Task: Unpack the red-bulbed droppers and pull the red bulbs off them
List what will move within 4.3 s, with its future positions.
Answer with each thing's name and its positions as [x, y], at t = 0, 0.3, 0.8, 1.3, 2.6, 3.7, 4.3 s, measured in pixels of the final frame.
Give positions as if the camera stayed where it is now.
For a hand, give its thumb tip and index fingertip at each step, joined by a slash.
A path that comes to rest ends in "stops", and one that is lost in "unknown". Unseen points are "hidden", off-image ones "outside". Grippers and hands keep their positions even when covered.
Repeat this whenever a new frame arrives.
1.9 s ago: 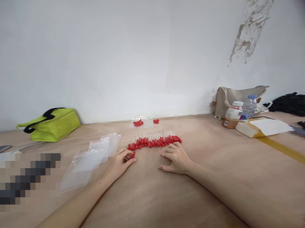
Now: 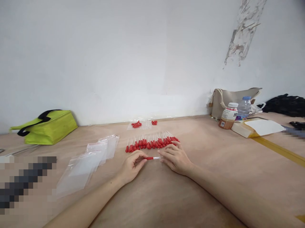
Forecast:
red rubber bulb: [149, 158] [151, 161] [147, 166] hidden [144, 151] stops
red rubber bulb: hidden hidden hidden hidden [125, 148] [153, 165] [125, 152]
clear glass dropper tube: [158, 158] [158, 161] [160, 164] [166, 150] [163, 161] hidden hidden
clear glass dropper tube: hidden hidden hidden hidden [129, 141] [158, 165] [165, 150]
left hand: [145, 159]/[148, 158] [151, 166]/[155, 158] [146, 166]/[147, 168] unknown
right hand: [162, 159]/[158, 152] [162, 161]/[160, 161] [165, 162]/[167, 164] [169, 153]/[165, 152] [162, 169]/[161, 156] [160, 165]/[160, 166] [170, 151]/[166, 151]

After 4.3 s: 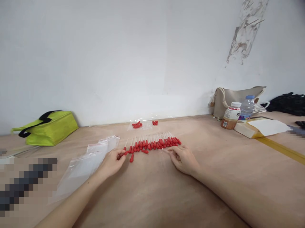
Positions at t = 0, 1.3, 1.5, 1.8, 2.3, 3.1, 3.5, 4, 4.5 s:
red rubber bulb: [124, 149] [124, 149] [124, 149] [124, 149] [122, 151] [150, 162] [153, 166] [144, 164] hidden
clear glass dropper tube: [166, 151] [166, 159] hidden hidden hidden hidden hidden hidden hidden
clear glass dropper tube: hidden hidden hidden [126, 143] [126, 144] [161, 162] [161, 166] [166, 158] [167, 153]
left hand: [126, 155]/[127, 154] [129, 148]/[125, 149] [127, 153]/[122, 155] [127, 150]/[121, 155] [125, 147]/[121, 151] [152, 163]/[154, 162] [152, 167]/[153, 170] [143, 163]/[146, 164] unknown
right hand: [171, 153]/[167, 152] [167, 154]/[166, 152] [167, 154]/[167, 153] [167, 154]/[167, 153] [169, 152]/[166, 153] [163, 163]/[160, 157] [164, 166]/[164, 166] [169, 158]/[166, 158] [171, 156]/[167, 157]

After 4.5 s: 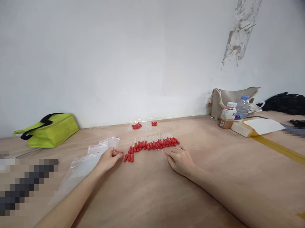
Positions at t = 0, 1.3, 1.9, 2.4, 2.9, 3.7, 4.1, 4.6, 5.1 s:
red rubber bulb: hidden [149, 145] [154, 135] [151, 159] [152, 167] [118, 144] [119, 154] [121, 157] [121, 157]
clear glass dropper tube: hidden hidden [160, 133] [160, 158] [159, 166] [169, 150] [164, 159] hidden hidden
right hand: [170, 155]/[166, 156] [169, 156]/[164, 151] [169, 153]/[166, 146] [162, 160]/[160, 154] [162, 165]/[161, 166] [173, 150]/[169, 150] [166, 156]/[167, 157] [161, 163]/[162, 155] [167, 150]/[166, 152]

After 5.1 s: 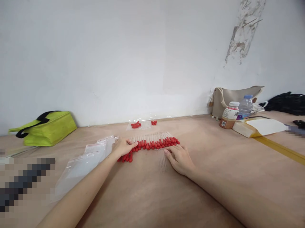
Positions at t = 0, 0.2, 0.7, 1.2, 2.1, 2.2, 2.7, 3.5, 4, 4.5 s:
red rubber bulb: [132, 147] [132, 146] [148, 160] [150, 163] [144, 165] [134, 158] [117, 146] [116, 157] [118, 158] [118, 158]
red rubber bulb: hidden hidden hidden hidden hidden hidden hidden hidden [127, 150] [137, 148]
clear glass dropper tube: hidden [135, 140] [159, 156] [160, 161] [162, 162] [164, 154] [167, 152] [164, 160] hidden hidden
clear glass dropper tube: hidden hidden hidden hidden hidden hidden hidden hidden [130, 142] [143, 142]
left hand: [138, 142]/[131, 147] [135, 142]/[131, 148] [146, 163]/[148, 162] [151, 165]/[150, 162] [144, 164]/[145, 165] [136, 160]/[139, 159] [120, 147]/[117, 146] [122, 148]/[119, 153] [133, 147]/[126, 150] [135, 147]/[136, 148]
right hand: [167, 150]/[165, 152] [167, 150]/[166, 151] [162, 164]/[162, 144] [162, 161]/[161, 160] [166, 161]/[164, 162] [169, 155]/[165, 155] [172, 153]/[169, 154] [161, 161]/[165, 157] [172, 146]/[175, 155] [170, 150]/[175, 133]

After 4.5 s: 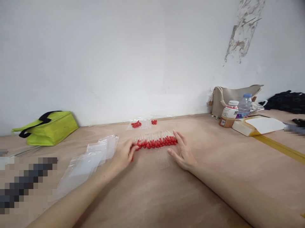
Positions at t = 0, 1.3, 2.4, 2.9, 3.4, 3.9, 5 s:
red rubber bulb: [138, 146] [151, 167] [121, 146] [117, 151] [118, 153] [119, 156] [119, 156]
red rubber bulb: hidden hidden hidden hidden hidden [150, 143] [150, 162]
clear glass dropper tube: [144, 141] [158, 166] [155, 156] [157, 162] hidden hidden hidden
clear glass dropper tube: hidden hidden hidden hidden hidden [152, 136] [161, 162]
left hand: [136, 146]/[136, 147] [150, 166]/[151, 168] [123, 147]/[120, 147] [127, 148]/[124, 151] [132, 147]/[130, 149] [156, 145]/[151, 143] [146, 164]/[149, 162]
right hand: [170, 149]/[174, 132] [162, 166]/[162, 167] [152, 159]/[155, 158] [150, 174]/[154, 160] [169, 143]/[174, 146] [170, 147]/[172, 152] [164, 161]/[161, 154]

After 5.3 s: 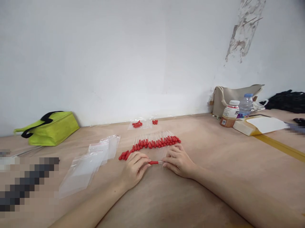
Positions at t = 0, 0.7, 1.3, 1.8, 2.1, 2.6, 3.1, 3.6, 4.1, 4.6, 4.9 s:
red rubber bulb: [153, 163] [145, 165] [146, 163] [149, 158] [162, 157] [177, 147] [172, 152] [172, 152] [172, 152] hidden hidden
red-bulbed glass dropper: hidden hidden hidden hidden hidden hidden [165, 138] [165, 136] [151, 159] [154, 162] [155, 164]
clear glass dropper tube: [162, 163] [169, 157] [168, 152] hidden hidden hidden hidden hidden hidden hidden hidden
left hand: [149, 164]/[152, 161] [144, 166]/[147, 165] [145, 165]/[148, 162] [148, 161]/[151, 159] [158, 159]/[160, 157] [153, 147]/[154, 146] [172, 140]/[167, 140] [169, 136]/[165, 139] [146, 162]/[146, 161] [151, 165]/[152, 157] [152, 165]/[153, 166]
right hand: [164, 165]/[162, 162] [173, 155]/[173, 157] [170, 152]/[167, 152] [165, 163]/[166, 153] [166, 161]/[163, 156] [179, 148]/[180, 152] [175, 144]/[178, 153] [176, 146]/[178, 155] [172, 153]/[170, 143] [164, 161]/[162, 160] [164, 163]/[164, 164]

